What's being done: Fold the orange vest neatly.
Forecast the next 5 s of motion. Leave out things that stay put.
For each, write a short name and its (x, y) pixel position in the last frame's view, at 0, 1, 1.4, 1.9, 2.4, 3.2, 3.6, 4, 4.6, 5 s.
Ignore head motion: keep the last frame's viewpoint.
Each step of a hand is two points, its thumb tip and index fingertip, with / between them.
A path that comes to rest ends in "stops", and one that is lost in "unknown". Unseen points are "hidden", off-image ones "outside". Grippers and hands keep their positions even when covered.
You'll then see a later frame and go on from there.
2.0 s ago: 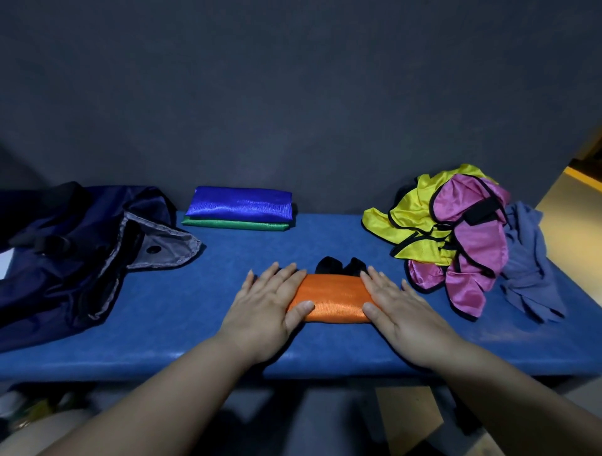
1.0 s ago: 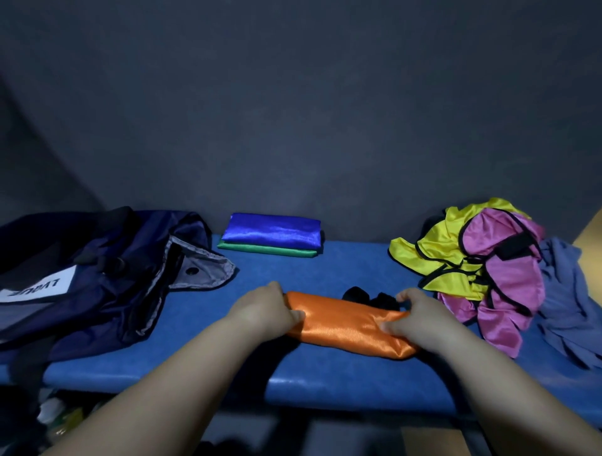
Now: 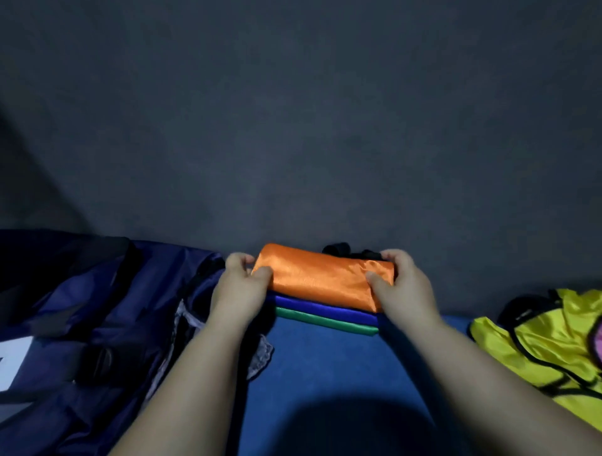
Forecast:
orange vest: (324, 277) (329, 283) (327, 285) (322, 288) (326, 286) (323, 289) (322, 286) (321, 289) (326, 284) (323, 282)
left hand: (266, 266)/(257, 257) (329, 279)/(324, 258) (331, 284)/(325, 257) (328, 289)/(320, 260) (327, 287)/(320, 259) (327, 289)/(320, 260) (326, 288)/(319, 261) (329, 289)/(319, 261) (338, 298)/(316, 251) (300, 278)/(284, 244)
right hand: (368, 271)/(380, 251) (351, 267)/(353, 259) (339, 258)/(352, 261) (319, 258)/(319, 273) (352, 251)/(352, 271) (321, 254)/(322, 283) (324, 251)/(324, 274) (310, 256)/(332, 287) (377, 260)/(372, 261) (358, 307)/(375, 270)

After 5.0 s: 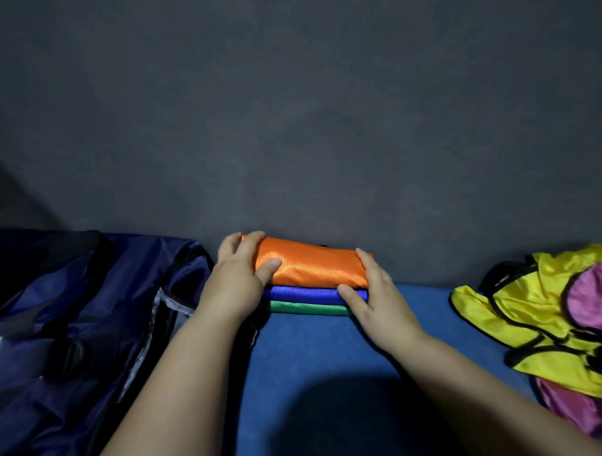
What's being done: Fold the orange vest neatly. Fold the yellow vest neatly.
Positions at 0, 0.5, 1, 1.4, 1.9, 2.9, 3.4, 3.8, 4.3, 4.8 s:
yellow vest with black trim: (534, 318) (534, 318) (534, 318) (534, 318) (534, 318) (591, 347) (486, 342) (498, 352) (414, 375) (409, 377)
pink vest with black trim: (585, 315) (585, 315) (585, 315) (585, 315) (585, 315) outside outside outside outside outside
left hand: (281, 260)/(263, 227) (287, 271)/(256, 224) (295, 258)/(256, 217) (435, 341)/(406, 303) (587, 385)/(547, 337) outside/(601, 344) (490, 320)/(443, 280) (527, 372)/(487, 307) (382, 373)/(375, 313) (391, 434)/(378, 376)
right hand: (340, 285)/(356, 247) (325, 290)/(353, 246) (342, 281)/(367, 239) (509, 363)/(513, 329) outside outside outside outside (487, 400)/(480, 356) (521, 361)/(520, 368)

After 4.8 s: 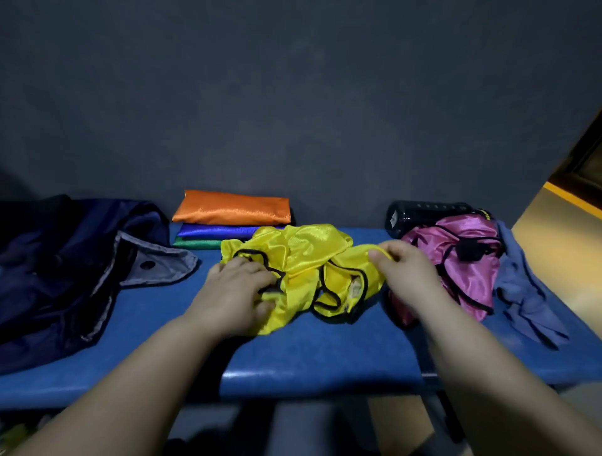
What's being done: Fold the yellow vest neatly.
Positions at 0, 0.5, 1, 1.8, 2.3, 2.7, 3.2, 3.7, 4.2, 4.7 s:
yellow vest with black trim: (299, 271) (308, 285) (295, 269) (328, 285) (325, 279) (331, 281) (317, 280) (346, 273) (344, 276) (357, 291)
left hand: (281, 302)/(280, 274) (223, 253)/(224, 241) (377, 306)/(358, 296) (335, 267)/(341, 277) (311, 235)/(317, 204) (345, 258)/(351, 229) (328, 209)/(317, 235) (338, 291)/(338, 267) (278, 246)/(292, 243) (315, 319)/(313, 305)
right hand: (369, 251)/(368, 255) (414, 235)/(406, 240) (375, 256)/(374, 222) (354, 282)/(369, 216) (376, 237)/(376, 198) (376, 229)/(383, 215) (361, 250)/(359, 242) (419, 203)/(408, 202) (483, 186)/(479, 180) (495, 200)/(497, 194)

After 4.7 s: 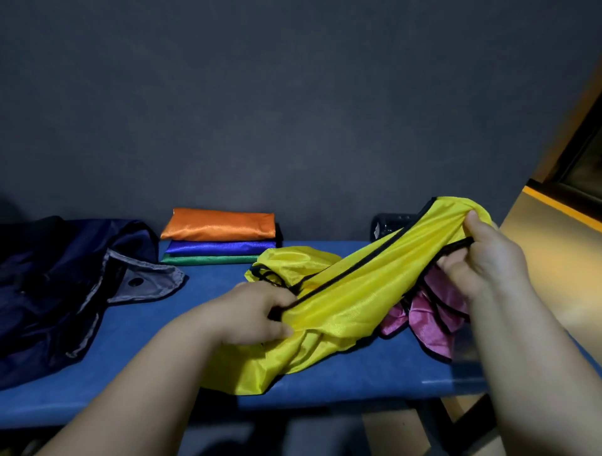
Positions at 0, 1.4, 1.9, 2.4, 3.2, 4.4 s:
yellow vest with black trim: (334, 301) (316, 317) (313, 313) (279, 302) (285, 295) (283, 317)
left hand: (295, 329)/(294, 316) (328, 262)/(312, 232) (317, 247)/(318, 246) (222, 200)/(232, 202) (164, 201)/(153, 204) (244, 232)/(242, 235)
right hand: (460, 211)/(461, 205) (331, 251)/(341, 254) (342, 247)/(344, 247) (340, 300)/(345, 298) (356, 255)/(373, 262) (311, 288)/(319, 302)

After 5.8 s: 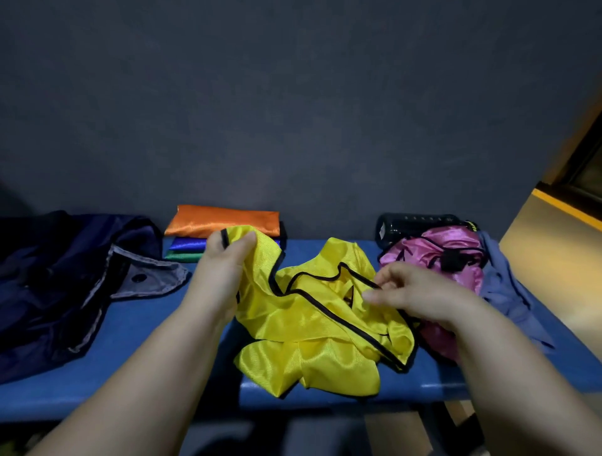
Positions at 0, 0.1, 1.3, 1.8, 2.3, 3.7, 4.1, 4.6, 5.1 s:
yellow vest with black trim: (315, 315) (318, 318) (315, 316) (321, 317) (330, 313) (319, 322) (327, 316) (359, 90) outside
left hand: (252, 228)/(248, 234) (275, 235)/(266, 239) (296, 246)/(310, 259) (323, 290)/(327, 264) (331, 264)/(320, 250) (335, 275)/(319, 239) (270, 205)/(263, 203) unknown
right hand: (358, 298)/(371, 289) (360, 306)/(373, 292) (339, 267)/(350, 286) (341, 261)/(336, 273) (373, 224)/(386, 212) (338, 263)/(341, 266) (393, 135)/(388, 143) unknown

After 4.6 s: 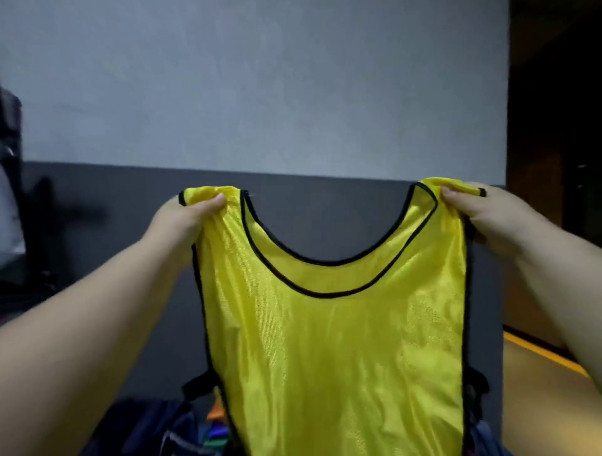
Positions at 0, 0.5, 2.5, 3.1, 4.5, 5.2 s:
yellow vest with black trim: (339, 357) (317, 320) (324, 329) (310, 324) (349, 302) (344, 315)
left hand: (227, 195)/(219, 200) (226, 151)/(217, 161) (226, 190)/(225, 196) (305, 196)/(304, 207) (318, 197)/(312, 189) (328, 199)/(330, 204)
right hand: (432, 183)/(433, 198) (450, 155)/(441, 170) (425, 175)/(437, 195) (370, 190)/(357, 196) (314, 171)/(340, 177) (335, 208)/(364, 195)

